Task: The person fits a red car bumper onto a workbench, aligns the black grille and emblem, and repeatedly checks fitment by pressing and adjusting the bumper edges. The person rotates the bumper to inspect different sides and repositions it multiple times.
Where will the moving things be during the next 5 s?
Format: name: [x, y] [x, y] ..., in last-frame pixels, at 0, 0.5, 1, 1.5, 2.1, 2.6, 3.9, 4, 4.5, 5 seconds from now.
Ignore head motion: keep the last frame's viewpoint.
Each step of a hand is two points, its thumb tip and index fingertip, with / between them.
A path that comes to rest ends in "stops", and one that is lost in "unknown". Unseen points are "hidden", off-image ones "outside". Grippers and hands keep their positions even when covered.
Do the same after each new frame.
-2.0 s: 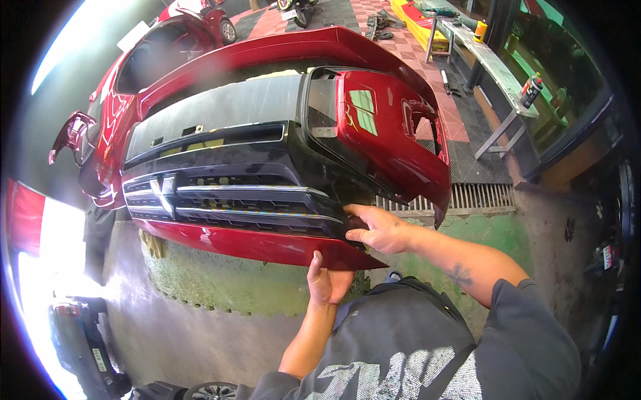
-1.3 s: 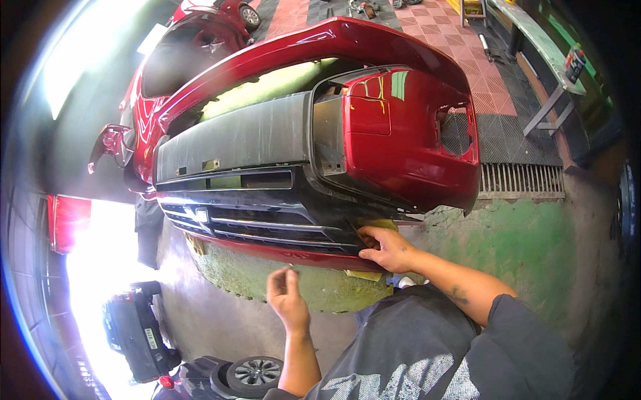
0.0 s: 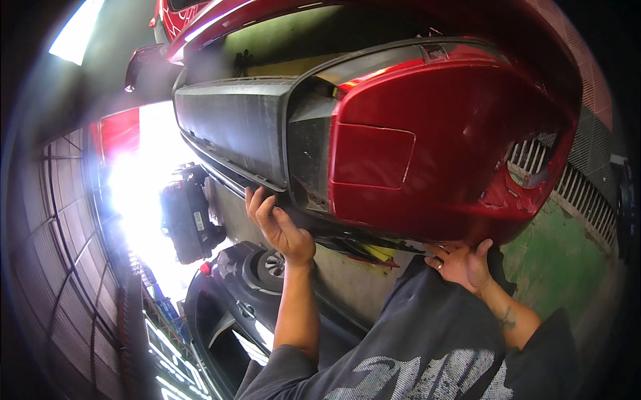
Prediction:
left hand: [275, 209]/[275, 197] [284, 195]/[282, 185] [358, 258]/[372, 239] [344, 244]/[348, 226] [341, 240]/[342, 226] [392, 254]/[394, 240] [379, 255]/[375, 232] [377, 251]/[374, 230] [374, 254]/[372, 230] [382, 251]/[377, 229]
right hand: [497, 239]/[437, 234] [497, 230]/[449, 218] [493, 241]/[456, 210] [485, 250]/[441, 238] [469, 262]/[444, 268] [447, 268]/[437, 250] [411, 261]/[420, 249] [411, 262]/[420, 249] [409, 272]/[417, 252] [407, 264]/[415, 253]

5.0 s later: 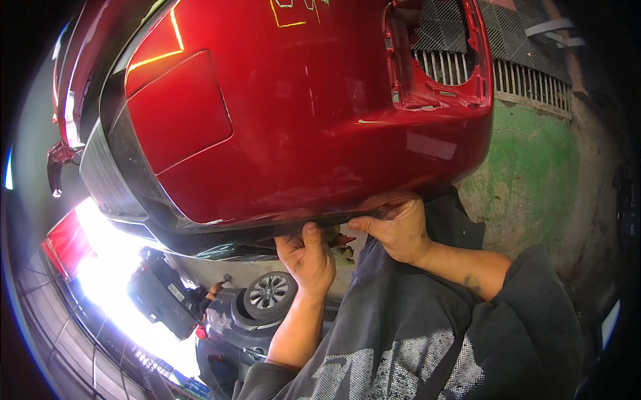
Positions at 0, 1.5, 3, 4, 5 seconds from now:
black grille with chrome emblem and red trim: [180, 242] [192, 240] [193, 244] [185, 243] [177, 235]
left hand: [309, 225]/[292, 204] [295, 219]/[283, 196] [252, 224]/[251, 219] [266, 225]/[268, 222] [195, 226]/[123, 201]
right hand: [352, 226]/[354, 209] [343, 214]/[361, 182] [429, 166]/[357, 131] [356, 210]/[362, 173] [347, 197]/[357, 175]

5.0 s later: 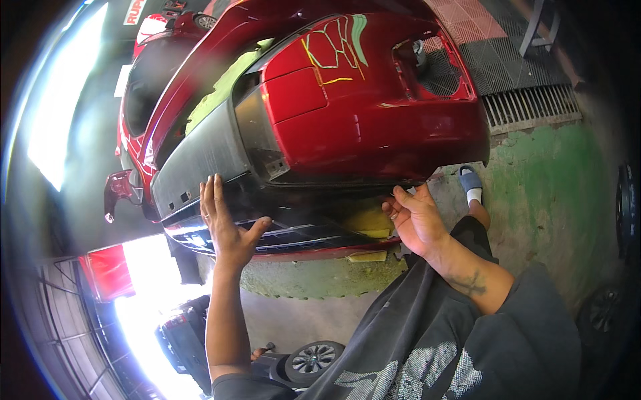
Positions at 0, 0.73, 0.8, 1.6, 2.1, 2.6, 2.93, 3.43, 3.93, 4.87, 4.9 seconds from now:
black grille with chrome emblem and red trim: [250, 222] [248, 223] [248, 221] [256, 221] [256, 223] [254, 228] [254, 237] [254, 229] [231, 204] stops
left hand: [269, 216]/[214, 176] [302, 208]/[245, 158] [302, 208]/[244, 157] [302, 208]/[254, 156] [299, 210]/[241, 162] [275, 201]/[248, 203] [268, 207]/[250, 211] [272, 186]/[261, 183] [273, 267]/[262, 268] [325, 361]/[324, 360] [323, 361]/[323, 360]
right hand: [398, 189]/[404, 175] [387, 192]/[401, 175] [386, 191]/[401, 174] [404, 184]/[408, 172] [411, 177]/[406, 176] [413, 169]/[402, 175] [411, 174]/[401, 186] [438, 212]/[432, 208] [413, 256]/[404, 248] [286, 353]/[281, 336] [282, 352]/[276, 335]

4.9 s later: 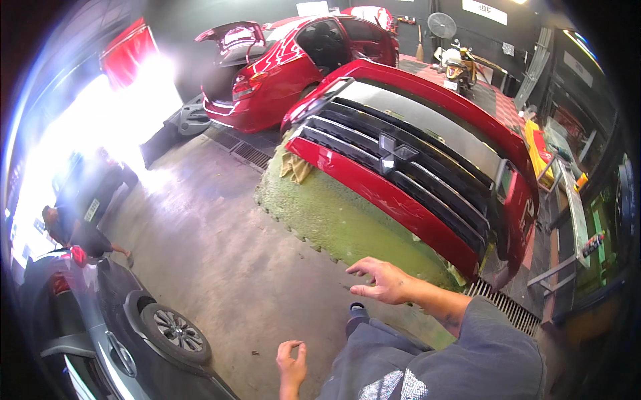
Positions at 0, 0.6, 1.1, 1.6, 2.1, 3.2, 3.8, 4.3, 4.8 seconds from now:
black grille with chrome emblem and red trim: [391, 165] [391, 165] [391, 165] [380, 175] [380, 186] [375, 184] [383, 190] [374, 176] [377, 173]
left hand: [303, 346]/[300, 344] [240, 288]/[240, 290] [274, 206]/[275, 208] [298, 140]/[299, 131] [307, 147]/[308, 131] [320, 100]/[326, 92] [287, 131]/[292, 134] [298, 128]/[304, 130] [301, 129]/[305, 130]
right hand: [354, 291]/[351, 272] [310, 195]/[315, 178] [340, 136]/[348, 119] [334, 119]/[348, 106] [329, 133]/[351, 115] [329, 119]/[345, 116] [333, 124]/[344, 115] [330, 121]/[345, 115] [329, 116]/[348, 114]

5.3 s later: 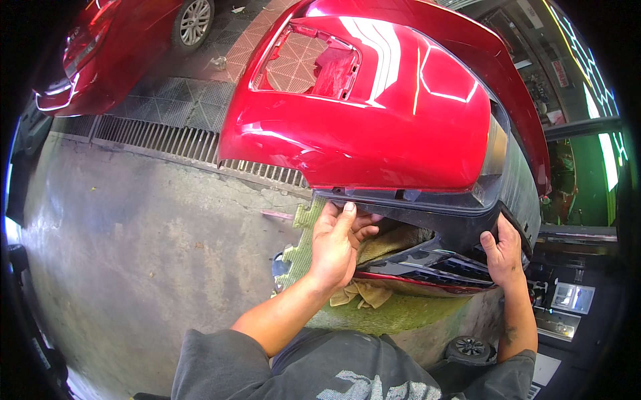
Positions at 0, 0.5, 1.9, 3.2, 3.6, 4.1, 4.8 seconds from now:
black grille with chrome emblem and red trim: [459, 250] [446, 250] [471, 251] [471, 251] [467, 264] [493, 269] [526, 263]
red front bumper with gray center panel: [441, 135] [441, 135] [441, 135] [441, 135] [441, 135] [433, 197] [464, 160]
left hand: [346, 202]/[356, 197] [333, 199]/[346, 193] [374, 270]/[372, 256] [469, 295]/[453, 295] [465, 294]/[447, 288] [462, 296]/[453, 287] [507, 293]/[500, 286]
right hand: [483, 232]/[486, 209] [473, 222]/[489, 230] [425, 350]/[437, 340] [502, 300]/[500, 296] [517, 230]/[507, 226] [510, 212]/[502, 213] [541, 205]/[539, 200]

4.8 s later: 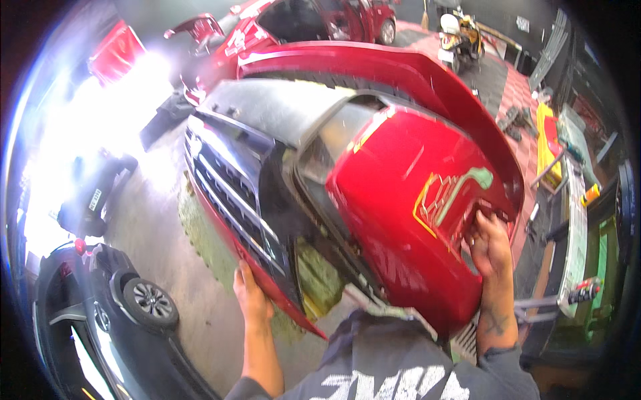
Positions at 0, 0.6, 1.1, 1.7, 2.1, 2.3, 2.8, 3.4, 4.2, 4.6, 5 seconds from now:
black grille with chrome emblem and red trim: [240, 195] [256, 182] [259, 190] [271, 195] [270, 184] [264, 188] [266, 184] [268, 176] [268, 194] [264, 198] [273, 198]
red front bumper with gray center panel: [330, 150] [344, 126] [354, 161] [361, 161] [361, 152] [354, 156] [350, 164] [348, 164] [351, 169] stops
left hand: [240, 265]/[252, 261] [263, 249]/[271, 248] [274, 261]/[280, 263] [277, 211]/[258, 203] [179, 95]/[164, 88] [212, 95]/[194, 81] [182, 85]/[176, 84] [206, 98]/[199, 99] [245, 139]/[219, 94] [272, 205]/[255, 182] [336, 256]/[345, 244]
right hand: [482, 213]/[479, 203] [503, 164]/[495, 162] [468, 208]/[466, 203] [465, 214]/[464, 205] [470, 215]/[465, 213] [470, 215]/[465, 220] [472, 218]/[468, 227] [472, 217]/[466, 226] [475, 207]/[469, 217] [474, 197]/[469, 206] [476, 195]/[466, 201]

